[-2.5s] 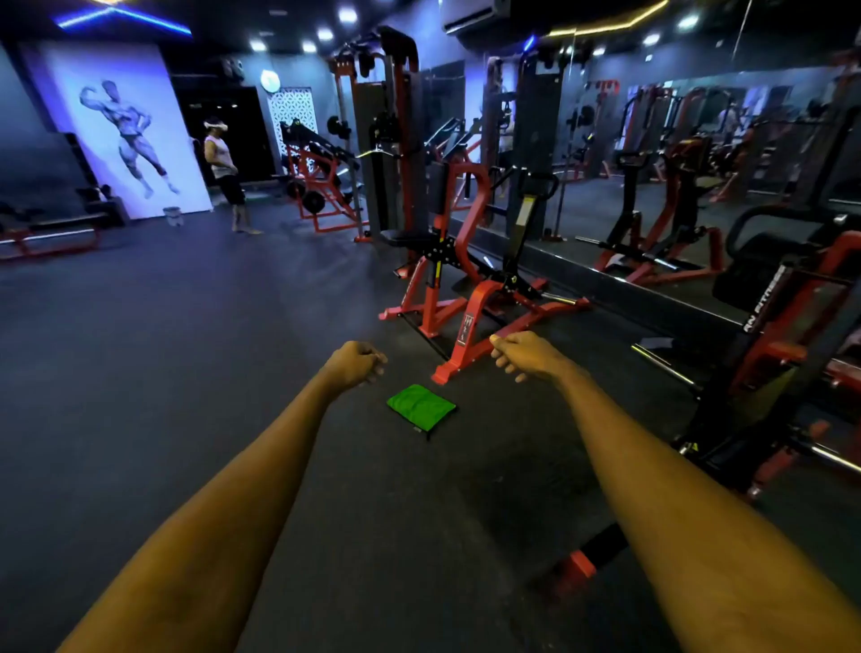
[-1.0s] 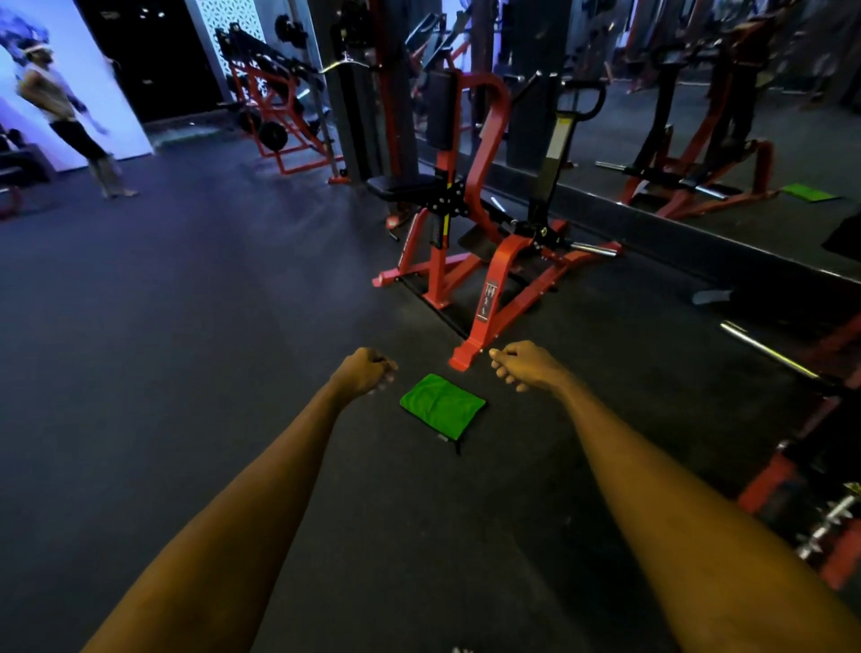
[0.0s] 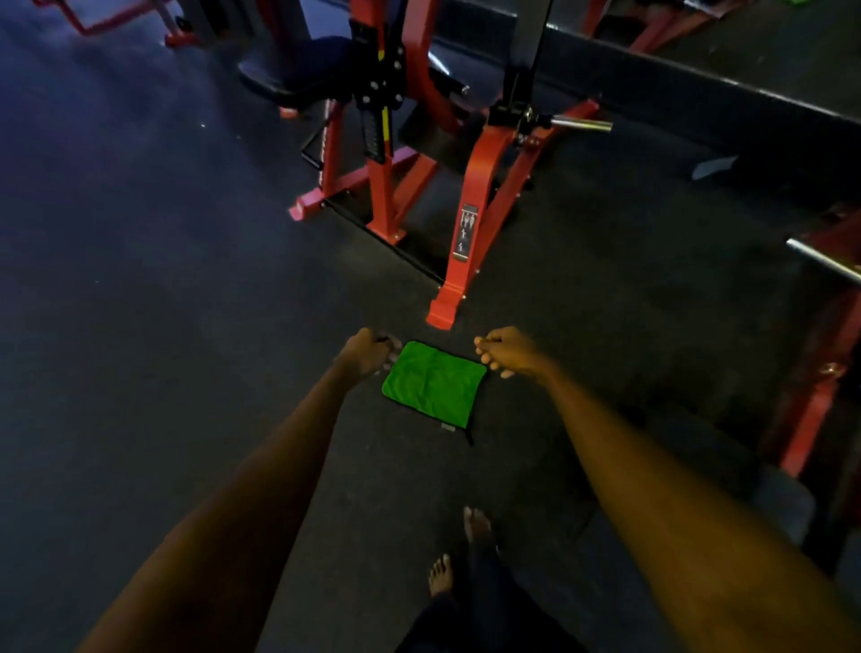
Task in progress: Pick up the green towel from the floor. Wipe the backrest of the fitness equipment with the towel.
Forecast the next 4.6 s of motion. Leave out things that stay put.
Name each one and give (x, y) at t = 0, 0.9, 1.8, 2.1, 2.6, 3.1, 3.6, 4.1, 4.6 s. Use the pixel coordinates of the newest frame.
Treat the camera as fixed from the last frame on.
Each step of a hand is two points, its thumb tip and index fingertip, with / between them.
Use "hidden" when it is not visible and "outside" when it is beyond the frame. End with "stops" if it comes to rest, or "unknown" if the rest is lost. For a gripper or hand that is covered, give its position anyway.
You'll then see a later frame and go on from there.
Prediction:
green towel: (435, 384) (435, 384) (432, 378) (428, 360) (450, 268) (432, 72) outside (443, 10) outside
left hand: (384, 344)/(395, 351) (422, 361)/(426, 361) (416, 374)/(421, 373) (416, 351)/(421, 352) (406, 234)/(413, 233) (368, 90)/(378, 98) (367, 64)/(388, 98) outside outside
right hand: (475, 339)/(479, 354) (462, 375)/(463, 381) (460, 386)/(469, 390) (453, 349)/(454, 355) (450, 216)/(447, 226) outside outside outside outside

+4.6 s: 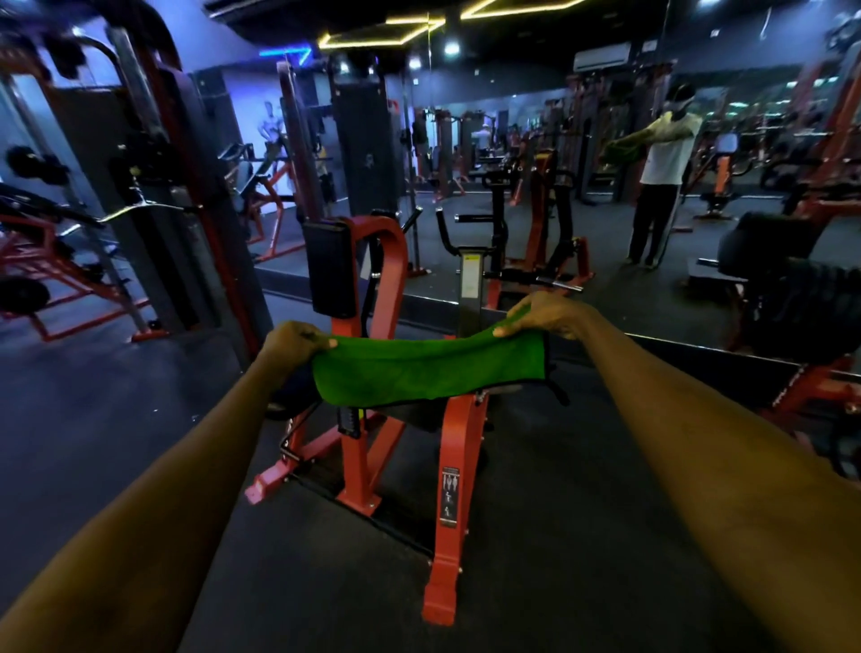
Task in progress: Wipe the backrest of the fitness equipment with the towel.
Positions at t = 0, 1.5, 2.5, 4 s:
green towel: (430, 369) (422, 355) (422, 334) (356, 286)
left hand: (335, 346)/(327, 349) (406, 332)/(416, 317) (409, 309)/(402, 293) (289, 297)/(299, 292)
right hand: (490, 345)/(509, 338) (435, 352)/(442, 337) (407, 323)/(419, 311) (341, 273)/(363, 255)

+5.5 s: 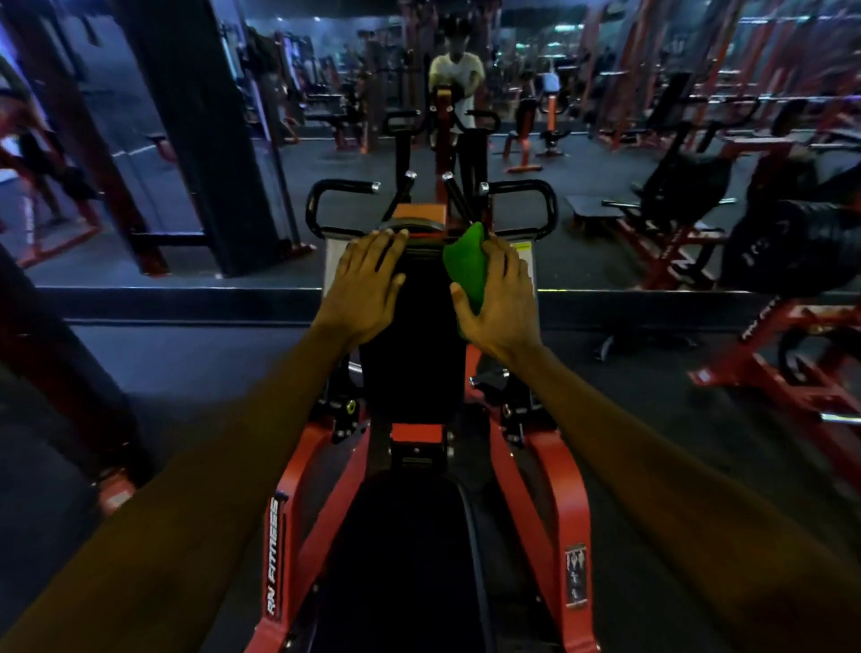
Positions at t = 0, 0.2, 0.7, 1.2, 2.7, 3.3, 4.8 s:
green towel: (467, 267) (458, 300) (449, 323) (457, 292) (369, 341) (407, 381) (366, 418)
left hand: (398, 277)/(398, 236) (398, 274)/(398, 236) (405, 272)/(397, 237) (405, 272)/(395, 236) (417, 520)/(396, 491) (421, 511)/(397, 489) (420, 510)/(396, 487)
right hand: (453, 287)/(486, 250) (446, 309)/(474, 275) (445, 328)/(462, 291) (444, 297)/(467, 258) (396, 361)/(363, 333) (401, 421)/(361, 407) (394, 429)/(353, 414)

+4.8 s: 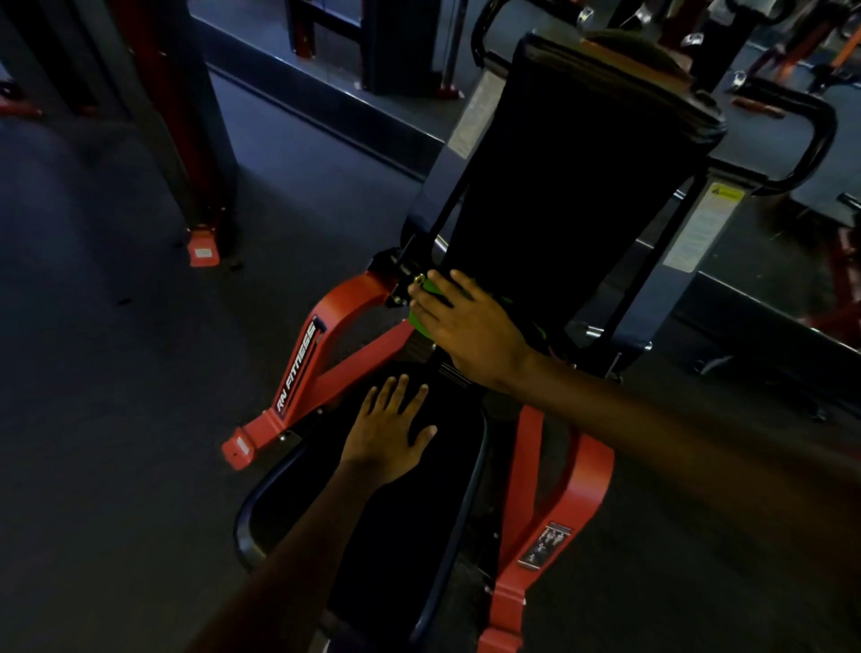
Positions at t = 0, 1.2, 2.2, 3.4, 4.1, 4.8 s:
green towel: (425, 304) (435, 258) (442, 213) (448, 185) (463, 155) (490, 127)
left hand: (433, 427)/(421, 388) (450, 412)/(434, 371) (448, 411)/(431, 371) (449, 410)/(432, 371) (486, 296)/(447, 245) (506, 248)/(476, 193)
right hand: (450, 334)/(413, 292) (451, 293)/(427, 259) (458, 234)/(437, 200) (471, 207)/(446, 168) (485, 204)/(459, 152) (508, 161)/(481, 109)

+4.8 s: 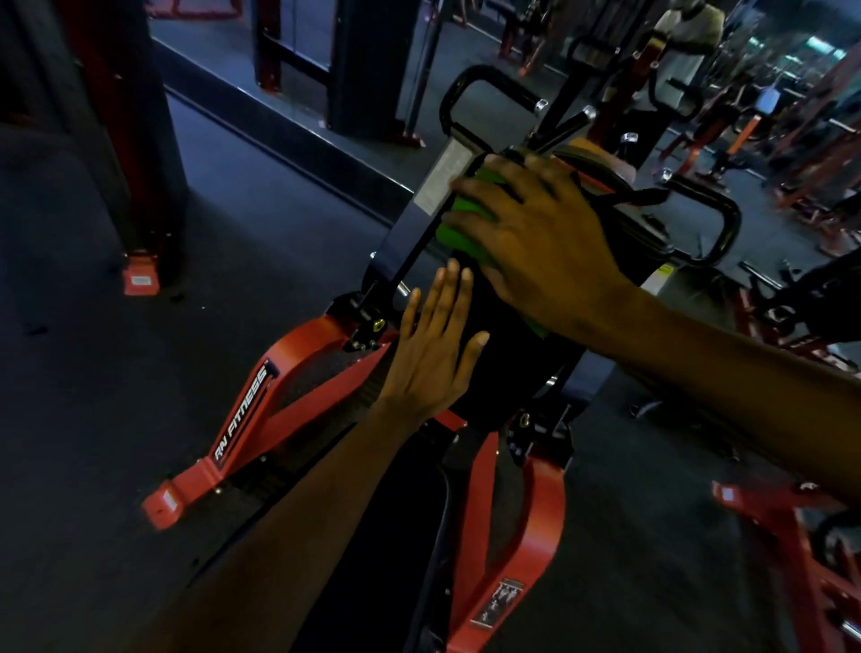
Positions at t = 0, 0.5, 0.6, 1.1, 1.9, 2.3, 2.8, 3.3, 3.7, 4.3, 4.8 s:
green towel: (470, 222) (488, 201) (520, 206) (506, 207) (559, 216) (603, 259) (592, 301) (582, 330) (626, 287) (607, 320) (610, 325)
left hand: (478, 328)/(451, 274) (488, 315)/(466, 257) (492, 309)/(471, 248) (491, 310)/(468, 250) (510, 301)/(491, 236) (510, 295)/(495, 230) (516, 278)/(514, 209) (539, 276)/(550, 208) (540, 272)/(554, 205) (568, 283)/(617, 223) (570, 288)/(616, 228)
right hand: (485, 253)/(462, 206) (488, 212)/(477, 163) (509, 217)/(501, 163) (507, 218)/(498, 169) (538, 219)/(537, 167) (587, 259)/(593, 207) (576, 303)/(595, 259) (565, 325)/(603, 284) (623, 274)/(669, 236) (615, 313)/(646, 283) (620, 312)/(649, 283)

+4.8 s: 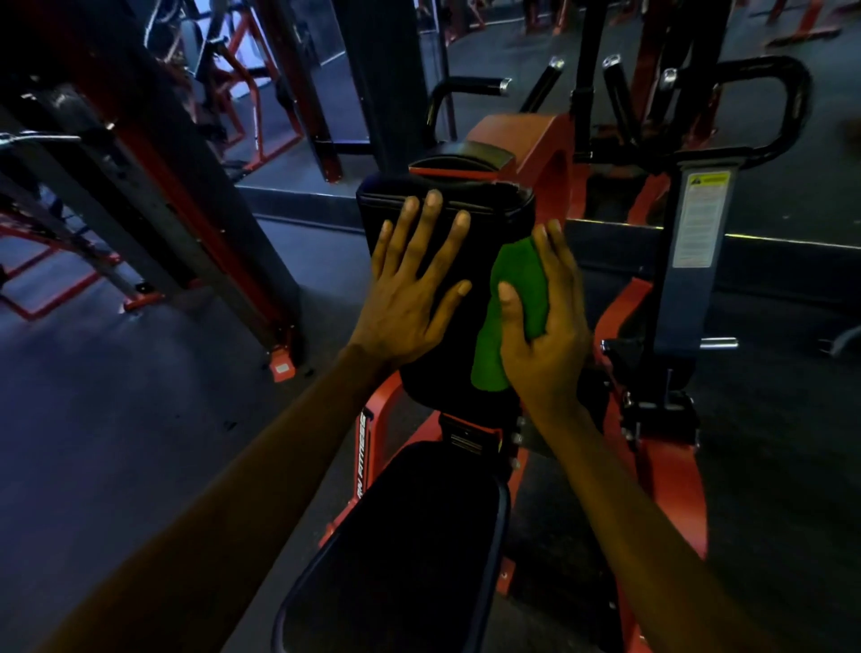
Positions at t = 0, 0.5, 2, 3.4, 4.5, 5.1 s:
green towel: (514, 296) (532, 271) (516, 346) (497, 335) (502, 365) (507, 356)
right hand: (511, 281)/(543, 239) (520, 260)/(553, 229) (510, 344)/(542, 301) (494, 332)/(529, 298) (497, 353)/(532, 321) (502, 350)/(532, 315)

